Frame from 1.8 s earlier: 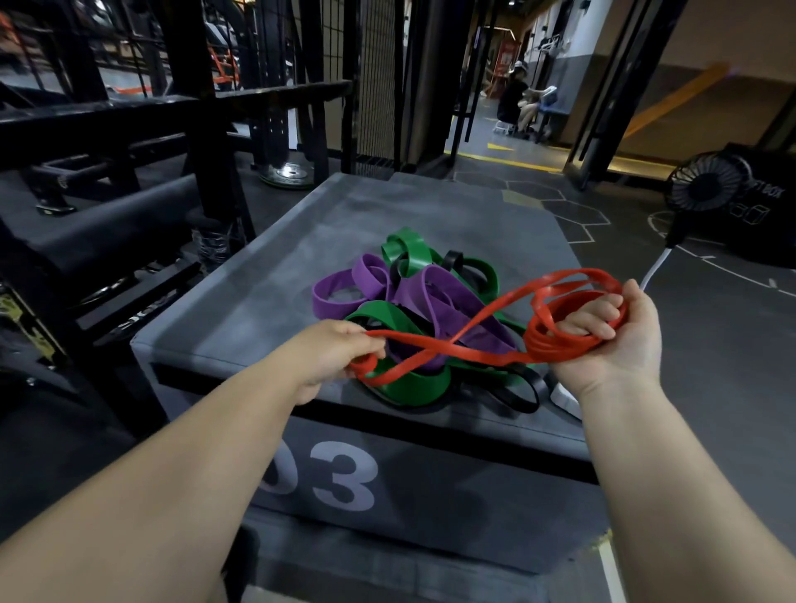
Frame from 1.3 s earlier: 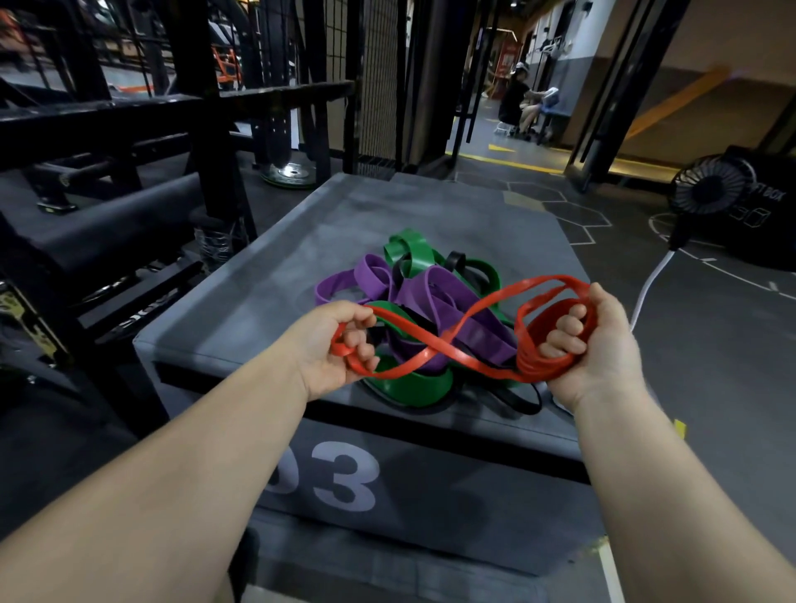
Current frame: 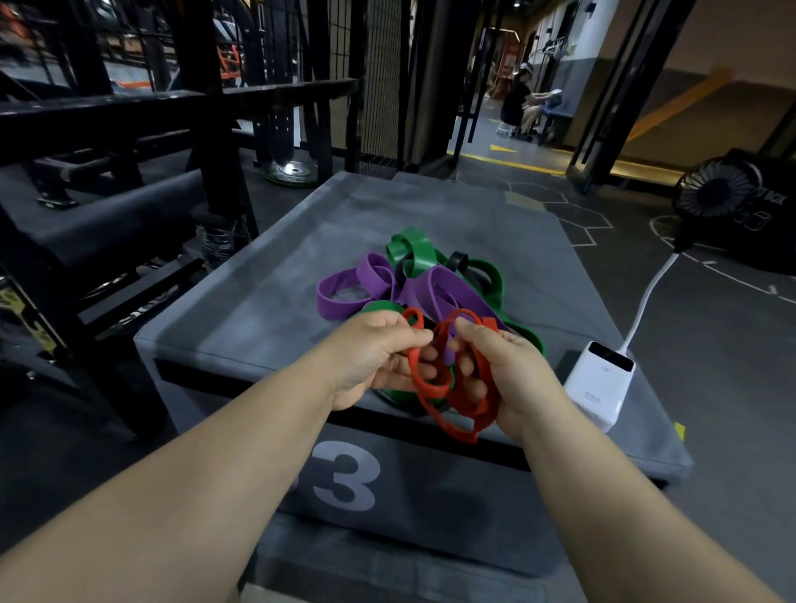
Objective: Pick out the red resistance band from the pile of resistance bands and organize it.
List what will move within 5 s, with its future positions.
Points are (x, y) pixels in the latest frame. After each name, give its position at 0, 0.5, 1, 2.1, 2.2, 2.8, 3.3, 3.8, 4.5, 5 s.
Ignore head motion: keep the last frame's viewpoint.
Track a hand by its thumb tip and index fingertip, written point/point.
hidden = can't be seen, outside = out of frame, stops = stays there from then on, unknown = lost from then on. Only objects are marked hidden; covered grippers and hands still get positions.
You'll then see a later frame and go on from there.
red resistance band: (455, 375) (461, 389) (483, 382) (459, 397) (452, 402) (454, 377) (461, 361) (458, 354) (441, 373) (426, 376)
left hand: (432, 336)/(425, 341) (446, 368)/(455, 369) (439, 394)/(432, 413) (457, 385)/(456, 309) (446, 380)/(456, 305) (432, 369)/(446, 340) (424, 392)/(441, 337) (447, 385)/(450, 356) (463, 382)/(444, 303) (406, 316)/(420, 309)
right hand: (452, 320)/(454, 349) (435, 332)/(440, 353) (478, 322)/(483, 341) (482, 339)/(484, 366) (483, 348)/(477, 373) (475, 352)/(464, 350) (483, 315)/(472, 334) (482, 307)/(474, 325) (449, 334)/(458, 357) (448, 322)/(431, 351)

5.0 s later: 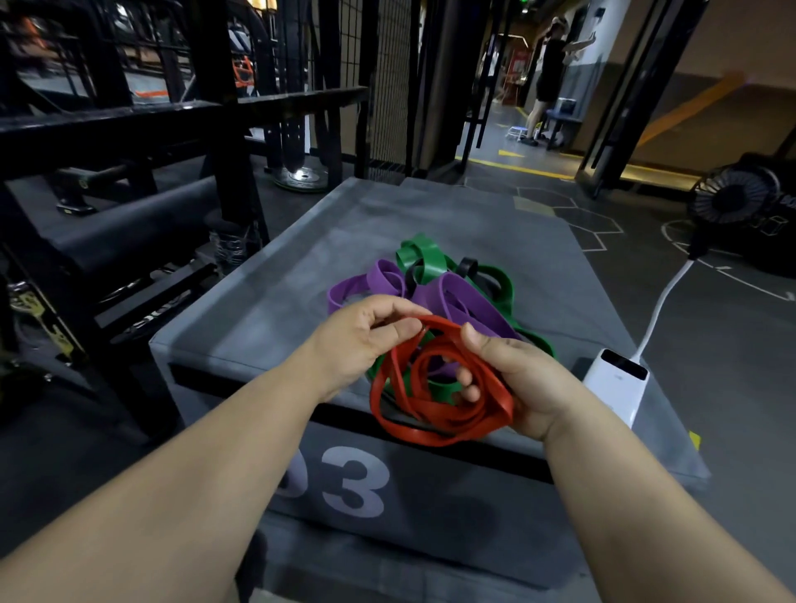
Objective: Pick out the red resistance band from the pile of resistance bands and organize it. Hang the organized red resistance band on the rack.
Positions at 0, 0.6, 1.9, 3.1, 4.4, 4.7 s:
red resistance band: (438, 383) (441, 399) outside hidden hidden hidden
left hand: (418, 323)/(431, 316) (411, 337)/(433, 317) (64, 323)/(42, 319) unknown
right hand: (460, 330)/(442, 358) (457, 331)/(448, 370) (14, 304)/(50, 317) unknown

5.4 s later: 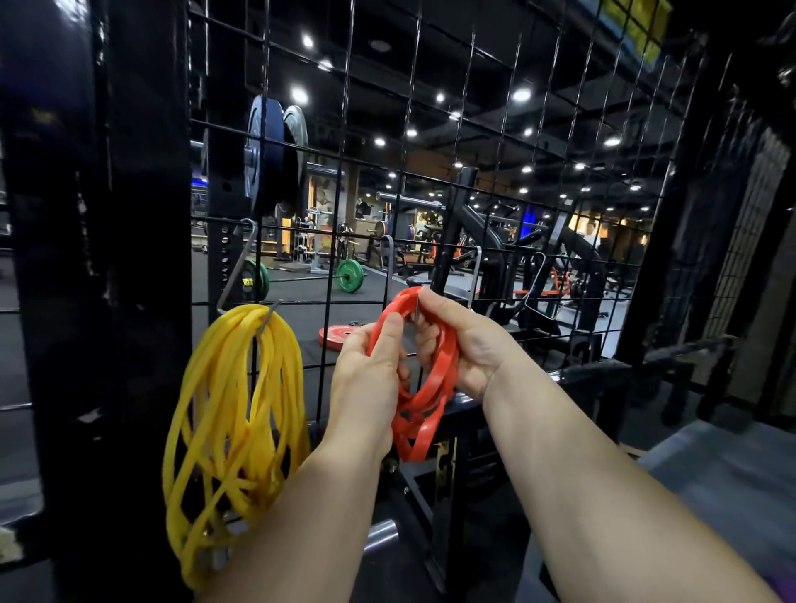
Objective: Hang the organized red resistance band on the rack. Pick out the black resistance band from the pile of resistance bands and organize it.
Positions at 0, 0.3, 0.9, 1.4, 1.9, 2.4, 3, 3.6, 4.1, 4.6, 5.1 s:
red resistance band: (418, 373) (415, 376) (403, 368) (402, 368) (377, 359) hidden hidden hidden hidden hidden hidden
purple resistance band: (787, 592) (787, 592) (787, 592) (787, 592) (787, 592) (787, 592) (787, 592) outside outside outside outside
left hand: (395, 309)/(401, 323) (389, 313)/(401, 329) (415, 397)/(410, 379) (412, 441)/(416, 425) (503, 451)/(501, 469) outside outside outside outside outside outside
right hand: (417, 295)/(408, 308) (414, 301)/(405, 312) (417, 383)/(401, 384) (424, 418)/(415, 416) (524, 454)/(504, 469) outside outside outside outside outside outside

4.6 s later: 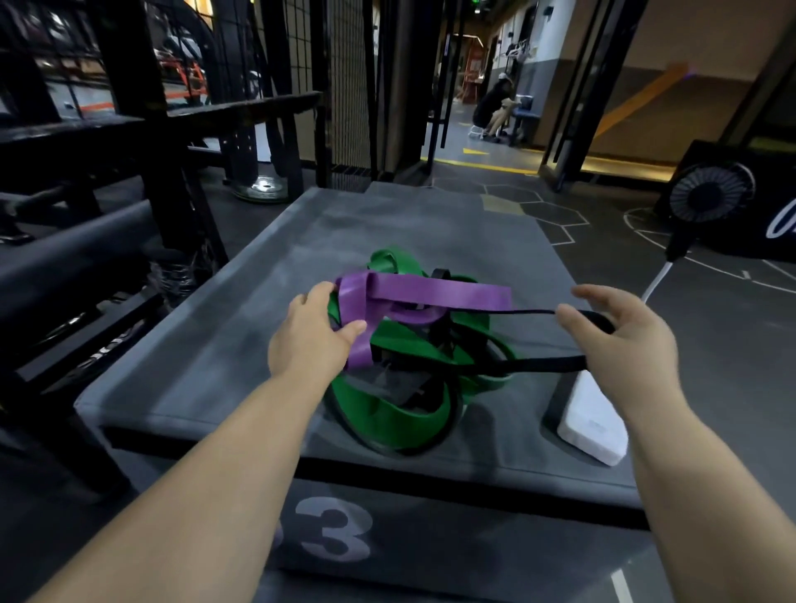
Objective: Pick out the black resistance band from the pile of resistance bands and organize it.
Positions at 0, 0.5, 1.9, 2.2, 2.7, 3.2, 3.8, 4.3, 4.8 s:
black resistance band: (516, 363) (492, 381) (538, 39) (519, 65) (458, 107) (472, 163) (481, 169) (517, 119) (525, 65)
green resistance band: (410, 379) (410, 391) (485, 172) (551, 11) outside (514, 30) (536, 8) (506, 9) outside
purple resistance band: (398, 302) (406, 294) outside stops
left hand: (360, 315)/(329, 281) (376, 317)/(344, 262) (489, 134)/(479, 111) (535, 145)/(535, 143) (478, 63)/(467, 78) outside/(475, 36) outside/(503, 2) (468, 71)/(480, 68) (493, 48)/(482, 5)
right hand: (559, 303)/(569, 288) (529, 307)/(531, 336) outside outside outside/(559, 39) (460, 68)/(481, 86) (444, 51)/(457, 62) outside outside

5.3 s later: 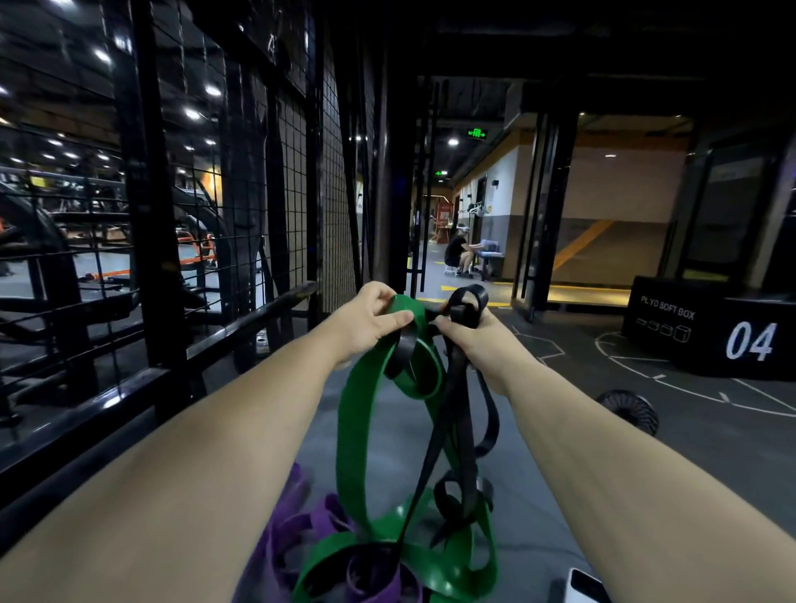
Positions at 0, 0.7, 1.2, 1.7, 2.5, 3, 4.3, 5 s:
black resistance band: (458, 404) (482, 408) (464, 413) (472, 421) (484, 429) (487, 422) (469, 414) (465, 381)
green resistance band: (398, 460) (408, 458) (408, 463) (406, 472) (416, 481) (429, 491) (416, 525) (436, 552)
left hand: (411, 311)/(403, 302) (402, 322)/(401, 310) (422, 318)/(407, 311) (416, 333)/(414, 359) (415, 383)/(388, 346) (400, 372)/(373, 378) (393, 425)/(385, 429) (497, 416)/(491, 421)
right hand: (434, 318)/(439, 310) (457, 306)/(462, 340) (421, 336)/(423, 331) (445, 313)/(454, 324) (449, 324)/(471, 334) (452, 333)/(472, 344) (456, 299)/(464, 321) (469, 240)/(470, 262)

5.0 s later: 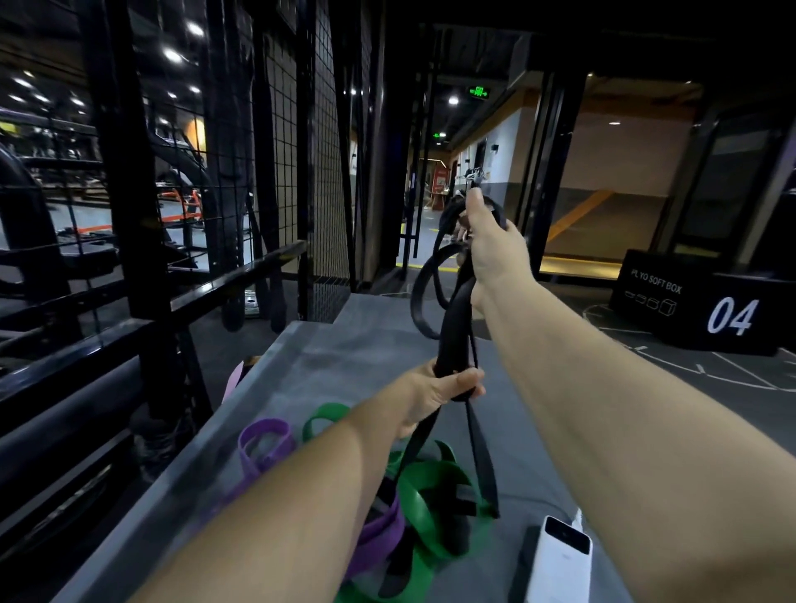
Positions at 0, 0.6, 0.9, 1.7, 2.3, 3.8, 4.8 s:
black resistance band: (455, 336) (467, 338) (454, 371) (431, 348) (430, 324) (463, 315) (455, 369)
green resistance band: (423, 497) (423, 497) (401, 491) (423, 470) (400, 473) (397, 483) (397, 483)
purple resistance band: (361, 528) (361, 528) (333, 488) (357, 464) (350, 443) (346, 373) (370, 395)
left hand: (486, 370)/(479, 376) (399, 345)/(406, 352) (392, 318)/(398, 322) (444, 297)/(445, 276) (399, 307)/(397, 298) (365, 264)/(375, 276) (394, 293)/(373, 281)
right hand: (467, 187)/(466, 213) (471, 272)/(464, 263) (439, 330)/(421, 300) (388, 330)/(414, 308) (416, 295)/(425, 283) (437, 247)/(458, 253) (445, 314)/(464, 314)

